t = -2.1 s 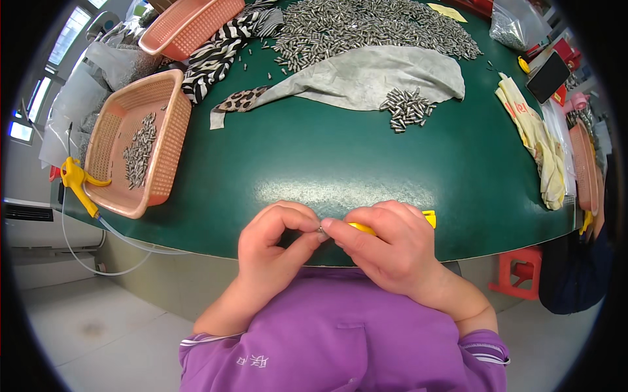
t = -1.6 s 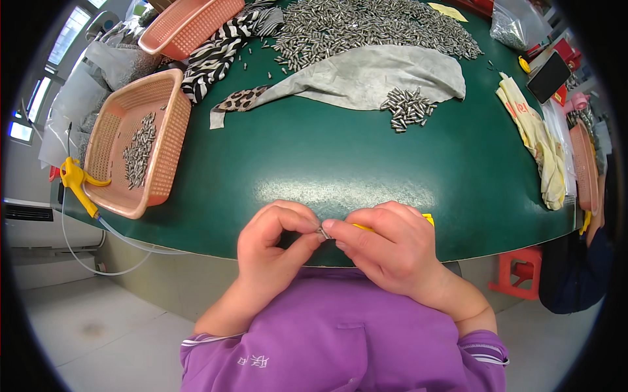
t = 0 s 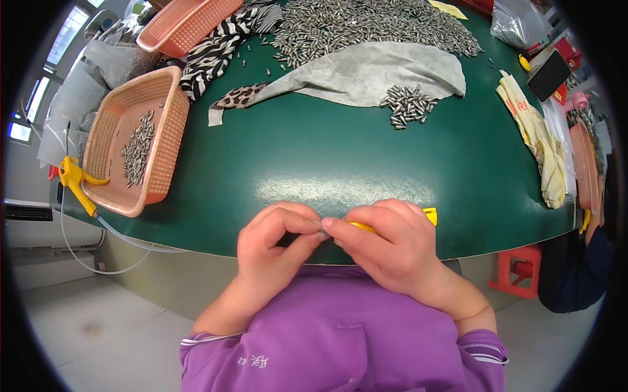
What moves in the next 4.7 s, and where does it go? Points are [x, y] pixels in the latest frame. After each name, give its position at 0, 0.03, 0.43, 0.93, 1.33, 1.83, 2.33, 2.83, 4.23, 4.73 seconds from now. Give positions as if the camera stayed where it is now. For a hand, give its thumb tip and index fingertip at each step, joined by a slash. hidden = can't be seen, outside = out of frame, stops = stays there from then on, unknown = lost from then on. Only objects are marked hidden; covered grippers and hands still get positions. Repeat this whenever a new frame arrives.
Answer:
yellow utility knife: [368, 227] [368, 227] [378, 238] [361, 245] [360, 243] [373, 228] [372, 228] [371, 228] [381, 221] [379, 223]
small metal cylindrical part: [322, 229] [322, 229] [316, 227] [316, 222] [310, 222] hidden hidden hidden hidden hidden
left hand: [319, 234]/[308, 230] [319, 235]/[308, 230] [315, 234]/[306, 226] [314, 230]/[307, 222] [309, 228]/[306, 220] [115, 147]/[113, 140] [386, 136]/[392, 125] [344, 123]/[359, 108] [321, 225]/[316, 216] [323, 225]/[318, 218]
right hand: [347, 240]/[332, 223] [347, 239]/[333, 223] [348, 249]/[332, 227] [354, 238]/[327, 218] [352, 240]/[333, 221] [344, 241]/[341, 233] [341, 242]/[345, 235] [339, 244]/[341, 233] [349, 239]/[340, 215] [351, 237]/[340, 215]

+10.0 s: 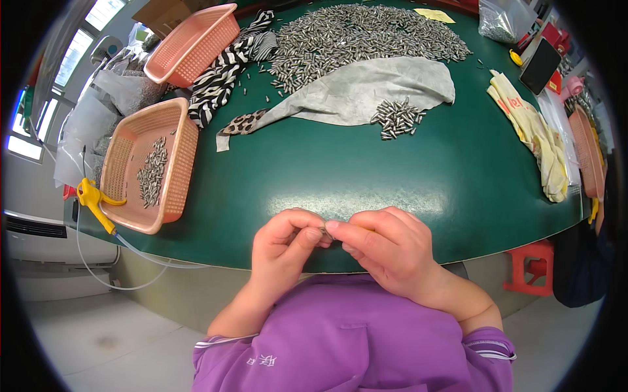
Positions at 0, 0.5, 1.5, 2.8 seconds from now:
yellow utility knife: [372, 231] [375, 229] [373, 231] [366, 244]

